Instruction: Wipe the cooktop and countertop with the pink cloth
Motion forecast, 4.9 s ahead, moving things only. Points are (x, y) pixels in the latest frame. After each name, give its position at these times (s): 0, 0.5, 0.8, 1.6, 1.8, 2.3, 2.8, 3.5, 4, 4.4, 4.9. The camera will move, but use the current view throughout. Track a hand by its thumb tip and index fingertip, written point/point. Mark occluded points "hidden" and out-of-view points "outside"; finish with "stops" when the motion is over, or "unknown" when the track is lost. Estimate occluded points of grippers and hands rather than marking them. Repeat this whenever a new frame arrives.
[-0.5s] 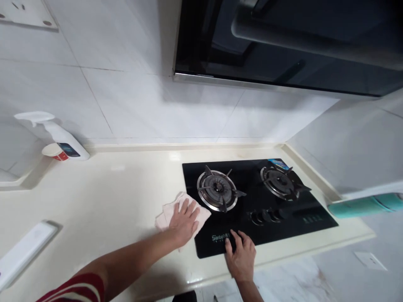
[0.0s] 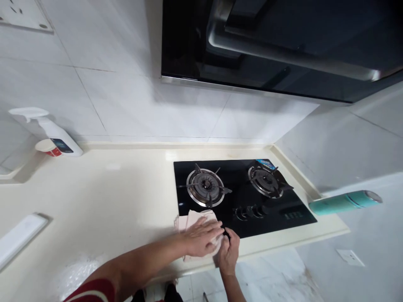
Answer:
pink cloth: (198, 230) (215, 226) (223, 223) (257, 188) (238, 192) (217, 171) (215, 169) (212, 167) (179, 167) (193, 166) (234, 175)
left hand: (216, 248)/(223, 232) (134, 212)/(132, 202) (134, 212)/(133, 202) (135, 213)/(133, 203) stops
right hand: (228, 239)/(227, 230) (213, 221)/(211, 213) (225, 217)/(220, 210) (257, 187)/(264, 183) (236, 190)/(237, 185) (215, 169)/(214, 164) unknown

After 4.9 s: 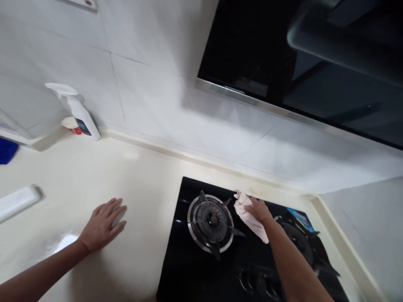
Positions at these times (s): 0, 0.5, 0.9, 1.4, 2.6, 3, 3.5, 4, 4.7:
pink cloth: (251, 215) (249, 251) (235, 267) (221, 264) (152, 226) (168, 206) (169, 188) (170, 190) (188, 193)
right hand: (245, 205)/(246, 199) (244, 255)/(241, 240) (232, 282)/(222, 261) (222, 268)/(229, 248) (145, 221)/(150, 211) (164, 200)/(178, 192) (170, 182)/(183, 177) (169, 189)/(175, 179) (174, 188)/(187, 183)

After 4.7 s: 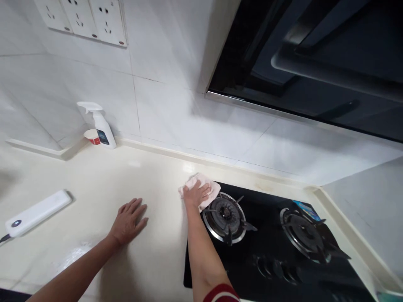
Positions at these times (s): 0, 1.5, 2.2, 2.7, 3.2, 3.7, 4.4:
pink cloth: (200, 190) (190, 202) (191, 197) (190, 201) (183, 227) (195, 256) (240, 282)
right hand: (187, 187)/(198, 182) (190, 189)/(196, 182) (190, 187)/(203, 184) (188, 190)/(202, 188) (178, 220)/(190, 207) (195, 244)/(204, 234) (239, 263)/(244, 248)

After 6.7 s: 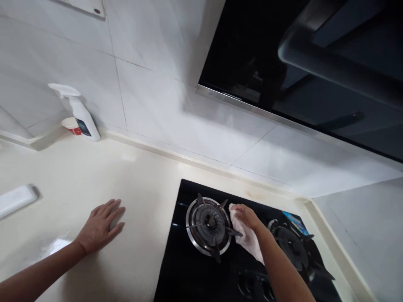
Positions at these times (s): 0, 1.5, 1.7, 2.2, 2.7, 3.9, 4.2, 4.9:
pink cloth: (246, 232) (258, 226) (257, 228) (252, 259) (236, 268) (275, 284) (284, 287) (283, 280)
right hand: (235, 214)/(232, 212) (247, 218)/(250, 211) (244, 221)/(249, 216) (234, 249)/(238, 243) (220, 263)/(224, 250) unknown

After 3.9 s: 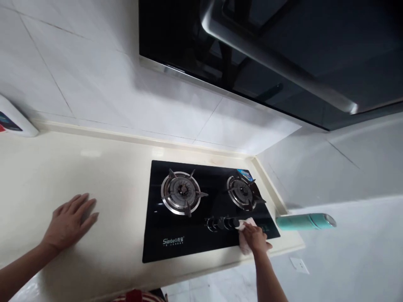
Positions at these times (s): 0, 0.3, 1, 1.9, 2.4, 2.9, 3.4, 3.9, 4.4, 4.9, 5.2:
pink cloth: (232, 220) (238, 221) (236, 216) (251, 225) (223, 249) (219, 224) (216, 203) (209, 212) (200, 223) (173, 244) (117, 264)
left hand: (93, 214)/(94, 202) (93, 214)/(94, 202) (94, 214)/(94, 201) (94, 214)/(94, 202) (95, 213)/(96, 201) (95, 213)/(95, 202) (95, 214)/(94, 203) (95, 214)/(95, 202) (94, 214)/(96, 203) (94, 214)/(96, 203) (90, 220)/(95, 210)

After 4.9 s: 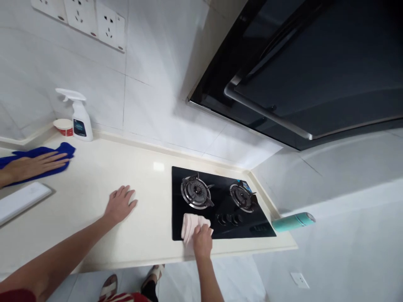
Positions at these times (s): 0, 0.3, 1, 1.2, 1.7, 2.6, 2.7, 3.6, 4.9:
pink cloth: (195, 227) (154, 237) (157, 227) (156, 226) (155, 233) (139, 232) (119, 250) hidden (183, 170)
left hand: (134, 199)/(134, 192) (133, 203)/(134, 197) (91, 234)/(95, 226) (92, 232)/(96, 224) (95, 230)/(96, 223) (95, 230)/(95, 222) (95, 230)/(95, 222) (95, 229)/(96, 222) (92, 235)/(94, 226)
right hand: (196, 227)/(194, 228) (158, 238)/(157, 230) (183, 221)/(182, 214) (143, 232)/(151, 216) (149, 247)/(145, 235) (132, 245)/(131, 233) (110, 273)/(108, 259) unknown

